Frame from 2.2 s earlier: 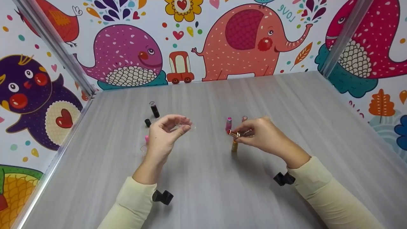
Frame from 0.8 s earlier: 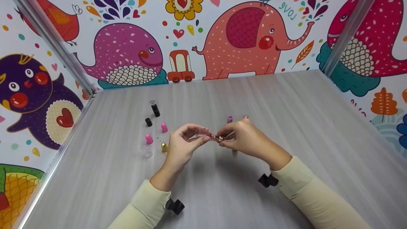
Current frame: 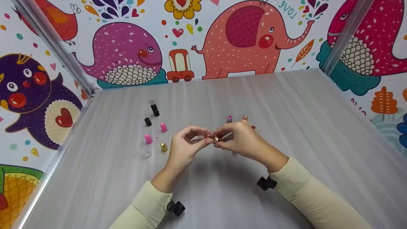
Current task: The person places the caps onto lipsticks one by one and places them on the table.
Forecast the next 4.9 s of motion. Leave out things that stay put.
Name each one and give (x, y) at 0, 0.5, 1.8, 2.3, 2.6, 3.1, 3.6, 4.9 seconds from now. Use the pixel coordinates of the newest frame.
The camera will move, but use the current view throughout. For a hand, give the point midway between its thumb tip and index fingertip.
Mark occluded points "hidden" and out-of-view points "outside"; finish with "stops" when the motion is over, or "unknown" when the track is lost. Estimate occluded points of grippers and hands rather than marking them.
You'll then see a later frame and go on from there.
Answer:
gold lipstick with red tip: (214, 138) (214, 138) (215, 139) (215, 138) (211, 134) (203, 129) (198, 126) (182, 110)
clear lipstick cap: (207, 136) (207, 137) (207, 137) (207, 136) (202, 131) (193, 125) (189, 122) (174, 106)
left hand: (210, 139) (211, 140) (213, 141) (213, 140) (207, 135) (198, 128) (193, 125) (176, 106)
right hand: (213, 145) (213, 145) (214, 145) (214, 144) (220, 136) (238, 113) (248, 114) (252, 139)

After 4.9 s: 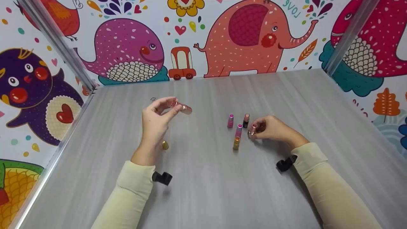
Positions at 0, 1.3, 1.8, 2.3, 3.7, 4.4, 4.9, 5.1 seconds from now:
gold lipstick with red tip: (184, 108) (172, 104) stops
clear lipstick cap: (176, 104) (170, 98) (173, 100) stops
left hand: (178, 104) (170, 98) (173, 101) (174, 103) (162, 93) (149, 114) (143, 130) (146, 137)

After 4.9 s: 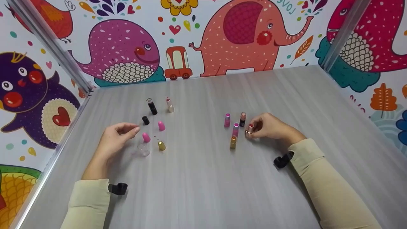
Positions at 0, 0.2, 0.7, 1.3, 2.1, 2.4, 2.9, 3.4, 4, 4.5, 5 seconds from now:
rose-gold lipstick with red tip: (249, 130) (249, 130) (249, 130) (249, 130) (250, 130) (253, 128) (254, 123) (246, 122) (233, 124) (225, 129) (222, 133)
clear pinkish lipstick cap: (144, 150) (144, 150) (143, 149) (141, 149) (143, 138) (145, 130) (163, 123) (176, 119) (186, 120) (194, 123) (201, 127)
left hand: (139, 131) (142, 138) (144, 151) (144, 150) (145, 141) (148, 131) (166, 121) (176, 117) (183, 118) (189, 122) (196, 126)
right hand: (250, 138) (250, 138) (250, 138) (250, 138) (250, 139) (252, 137) (254, 131) (246, 129) (235, 131) (229, 137) (225, 140)

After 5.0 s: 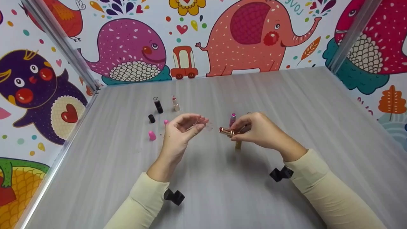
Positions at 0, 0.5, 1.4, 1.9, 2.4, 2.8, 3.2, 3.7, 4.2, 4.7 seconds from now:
rose-gold lipstick with red tip: (228, 132) (225, 135) (223, 135) (222, 136) (222, 136) (222, 136) (222, 136) (220, 133) (201, 117) (183, 96)
clear pinkish lipstick cap: (207, 125) (212, 128) (215, 132) (215, 133) (216, 133) (215, 133) (214, 132) (212, 128) (192, 113) (175, 91)
left hand: (203, 125) (209, 129) (215, 135) (216, 136) (217, 137) (218, 137) (217, 136) (213, 132) (193, 116) (175, 91)
right hand: (231, 139) (228, 141) (224, 143) (223, 143) (223, 142) (223, 144) (222, 143) (224, 139) (238, 121) (253, 106)

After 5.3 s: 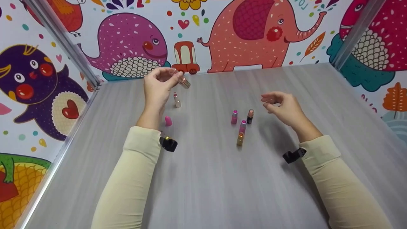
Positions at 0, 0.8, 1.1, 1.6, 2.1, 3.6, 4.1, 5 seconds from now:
rose-gold lipstick with red tip: (184, 82) (202, 95) (202, 100) stops
clear pinkish lipstick cap: (178, 76) (200, 89) (201, 94) stops
left hand: (178, 74) (200, 89) (201, 93) (201, 95) (201, 95) (191, 75) (164, 84) (136, 107)
right hand: (263, 103) (250, 122) stops

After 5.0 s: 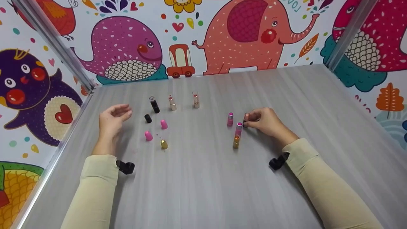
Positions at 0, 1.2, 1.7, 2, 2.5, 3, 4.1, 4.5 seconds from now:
black lipstick with peach tip: (245, 120) (245, 120) (245, 120) (245, 120) (248, 121) (250, 118) (253, 112) (251, 111)
black lipstick cap: (148, 118) (149, 119) (144, 125) (142, 126) (142, 127) (142, 127) (137, 119) (139, 115)
left hand: (131, 111) (150, 123) (148, 127) (144, 130) (145, 131) (145, 130) (137, 118) (139, 114)
right hand: (245, 126) (245, 125) (246, 125) (244, 126) (247, 126) (249, 123) (251, 117) (249, 117)

